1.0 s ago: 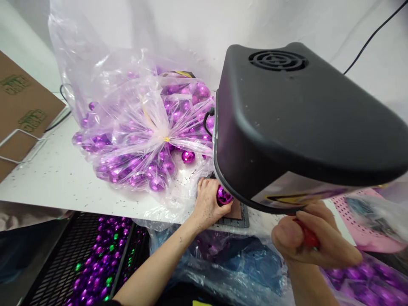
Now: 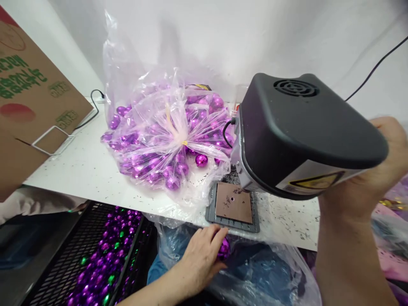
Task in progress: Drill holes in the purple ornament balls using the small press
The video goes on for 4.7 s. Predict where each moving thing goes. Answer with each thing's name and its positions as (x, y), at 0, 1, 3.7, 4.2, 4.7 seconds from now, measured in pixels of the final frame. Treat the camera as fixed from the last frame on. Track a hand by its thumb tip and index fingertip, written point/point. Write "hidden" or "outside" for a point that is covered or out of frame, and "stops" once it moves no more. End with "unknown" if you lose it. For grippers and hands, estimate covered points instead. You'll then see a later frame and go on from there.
purple ornament ball: (201, 160) (221, 188) (235, 198) (214, 254) hidden
purple ornament ball: (218, 160) (218, 160) (218, 160) (218, 160) (222, 170)
left hand: (224, 269)/(229, 230) (222, 183)/(222, 182) (240, 208)/(236, 190) (225, 216)/(228, 199) unknown
right hand: (346, 127)/(332, 138) (348, 119)/(336, 137) (361, 134)/(338, 148) (343, 121)/(334, 138) (344, 125)/(332, 139)

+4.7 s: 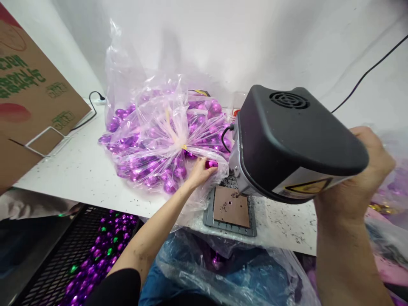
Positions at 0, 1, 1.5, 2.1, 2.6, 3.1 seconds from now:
purple ornament ball: (221, 175) (231, 201) (233, 201) stops
drill press lever with red handle: hidden (358, 150) (370, 163) (326, 236) (317, 234) (347, 215)
right hand: (333, 134)/(324, 147) (329, 131)/(323, 147) (349, 143)/(328, 153) (298, 219)/(299, 219) (297, 219)/(299, 207) (323, 200)/(313, 195)

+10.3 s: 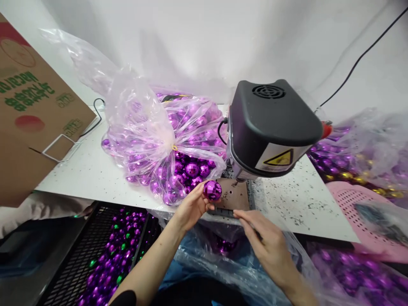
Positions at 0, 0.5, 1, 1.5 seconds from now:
purple ornament ball: (212, 191) (225, 187) (235, 190) (234, 190)
left hand: (206, 185)/(213, 180) (228, 190)/(225, 178) (240, 196)/(237, 181) (240, 198)/(236, 181)
right hand: (243, 222)/(234, 211) (274, 207)/(268, 201) (296, 198)/(291, 191) unknown

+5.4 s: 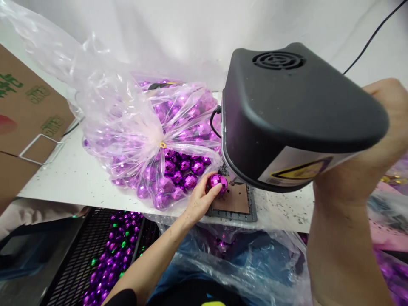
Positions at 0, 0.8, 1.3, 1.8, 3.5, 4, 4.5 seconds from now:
purple ornament ball: (218, 184) (231, 191) (232, 189) (232, 190) (223, 260) hidden hidden
left hand: (221, 184)/(218, 174) (238, 198)/(235, 183) (240, 197)/(237, 182) (240, 198)/(238, 183) (190, 187)/(199, 175) (207, 182)/(212, 175) (204, 183)/(209, 175)

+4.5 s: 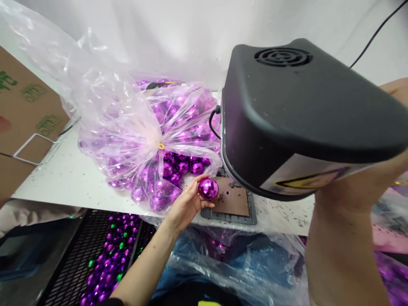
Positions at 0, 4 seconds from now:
purple ornament ball: (208, 189) (224, 255)
left hand: (202, 185)/(208, 177) (197, 172)/(199, 160)
right hand: (353, 88)/(326, 113) (346, 95)/(326, 113)

